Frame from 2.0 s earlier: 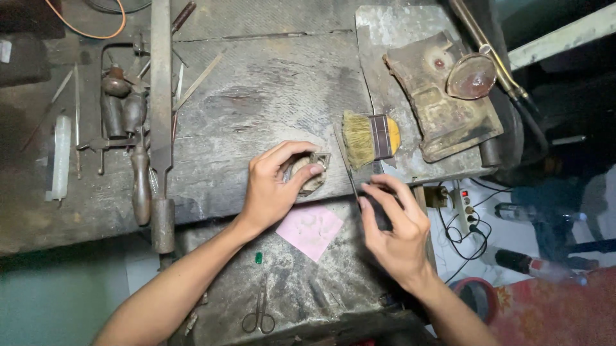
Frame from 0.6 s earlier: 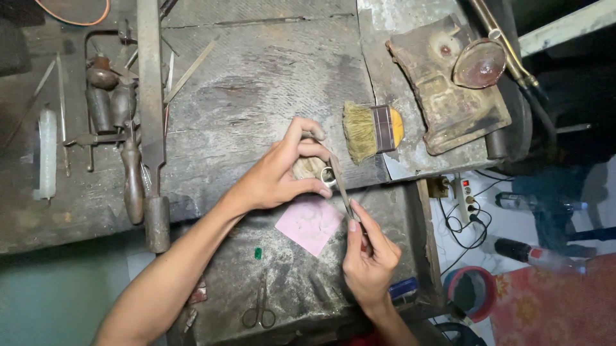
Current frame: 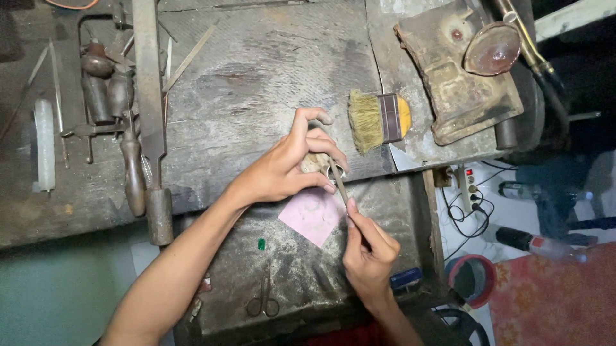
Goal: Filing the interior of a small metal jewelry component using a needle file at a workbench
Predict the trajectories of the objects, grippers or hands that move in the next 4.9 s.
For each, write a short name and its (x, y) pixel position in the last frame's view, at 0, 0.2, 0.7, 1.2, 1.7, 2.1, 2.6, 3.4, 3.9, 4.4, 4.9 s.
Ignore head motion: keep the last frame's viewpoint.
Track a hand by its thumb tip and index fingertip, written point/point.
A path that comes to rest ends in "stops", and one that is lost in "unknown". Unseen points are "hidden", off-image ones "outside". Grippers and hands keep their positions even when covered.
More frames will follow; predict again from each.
needle file: (342, 188) (336, 173) (336, 170) (332, 171) (333, 171) (331, 171) (330, 171) (343, 202) (344, 198) (338, 185) (333, 174)
right hand: (354, 220)/(349, 204) (353, 210)/(345, 193) (355, 208)/(344, 191) (351, 209)/(342, 190) (349, 209)/(342, 194) (348, 206)/(340, 193) (346, 204)/(340, 188) (355, 234)/(353, 220) (353, 224)/(349, 211) (353, 213)/(347, 199) (350, 205)/(343, 190)

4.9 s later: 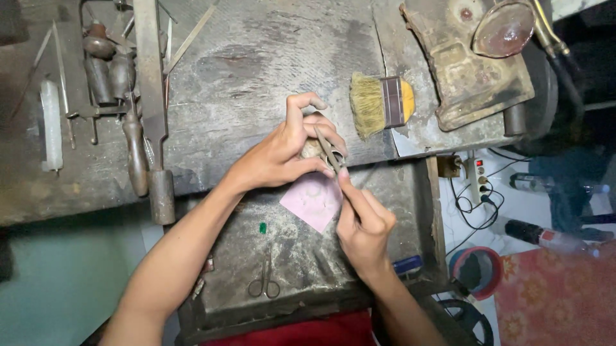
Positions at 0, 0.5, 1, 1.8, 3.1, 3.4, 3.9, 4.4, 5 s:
needle file: (332, 159) (333, 156) (331, 155) (342, 180) (371, 200) (344, 283) (344, 290) (353, 186) (351, 184)
left hand: (334, 164)/(322, 121) (337, 168)/(324, 115) (338, 177)/(325, 115) (338, 171)/(321, 121) (337, 174)/(327, 124) (339, 177)/(338, 137) (336, 177)/(337, 134) (334, 176)/(338, 127) (335, 175)/(334, 123)
right hand: (349, 190)/(342, 175) (350, 190)/(343, 175) (348, 187)/(337, 177) (352, 208)/(348, 192) (361, 219)/(370, 241) (357, 289)/(358, 294) (352, 302)/(358, 307) (360, 219)/(358, 211) (356, 214)/(360, 201)

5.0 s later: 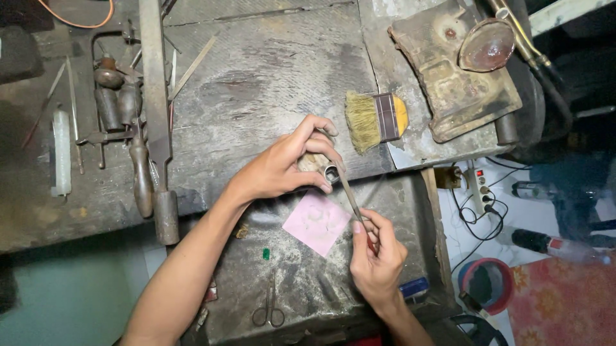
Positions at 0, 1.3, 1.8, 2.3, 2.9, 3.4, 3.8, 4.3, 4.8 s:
needle file: (350, 197) (334, 182) (332, 177) (332, 176) (326, 167) (332, 174) (337, 175) (343, 183) (343, 181)
left hand: (334, 188)/(331, 139) (336, 191)/(327, 120) (338, 190)/(328, 118) (338, 190)/(327, 117) (337, 192)/(324, 121) (337, 192)/(324, 116) (336, 192)/(323, 114) (335, 191)/(323, 116) (337, 191)/(323, 119)
right hand: (357, 227)/(361, 213) (363, 223)/(351, 207) (359, 215)/(346, 200) (359, 213)/(345, 194) (355, 205)/(339, 184) (357, 212)/(344, 192) (359, 210)/(348, 194) (363, 220)/(354, 203) (361, 215)/(354, 202)

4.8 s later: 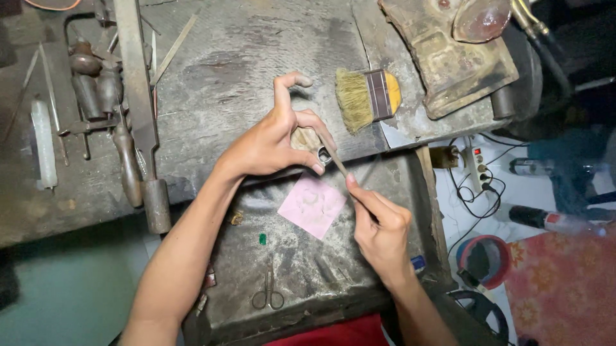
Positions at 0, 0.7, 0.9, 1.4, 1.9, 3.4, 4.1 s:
needle file: (337, 161) (334, 157) (336, 160) (328, 155) (317, 152) (329, 156) (332, 169)
right hand: (356, 196)/(348, 182) (353, 194)/(344, 179) (356, 195)/(347, 179) (350, 196)/(337, 187) (340, 188)/(325, 180) (350, 193)/(341, 172) (347, 200)/(341, 186)

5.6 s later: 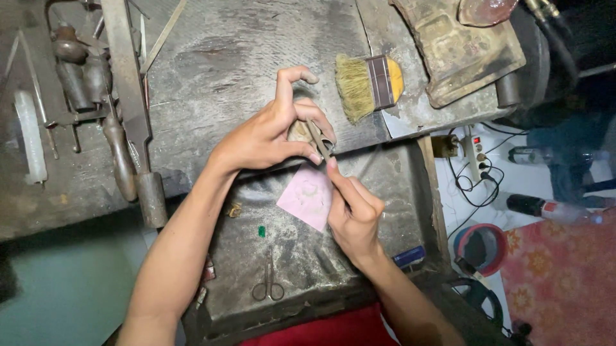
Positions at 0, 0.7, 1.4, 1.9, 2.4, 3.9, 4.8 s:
needle file: (321, 147) (333, 168) (322, 141) (320, 139) (321, 138) (329, 159) (329, 155)
right hand: (336, 179)/(331, 164) (345, 198)/(340, 183) (344, 175)/(331, 162) (343, 173)/(331, 157) (342, 174)/(331, 159) (349, 190)/(340, 175) (347, 188)/(338, 173)

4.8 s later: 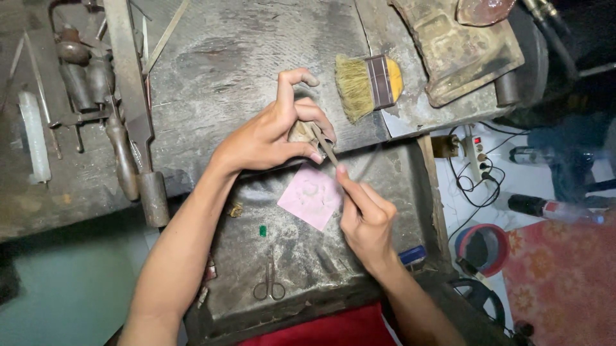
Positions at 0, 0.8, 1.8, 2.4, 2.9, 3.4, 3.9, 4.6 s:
needle file: (329, 154) (323, 139) (327, 145) (341, 171) (344, 173) (344, 170) (345, 170) (326, 145)
right hand: (348, 187)/(339, 172) (346, 176)/(335, 157) (345, 180)/(337, 163) (352, 199)/(347, 185) (357, 201)/(351, 185) (357, 198)/(353, 184) (360, 199)/(355, 184) (346, 179)/(338, 160)

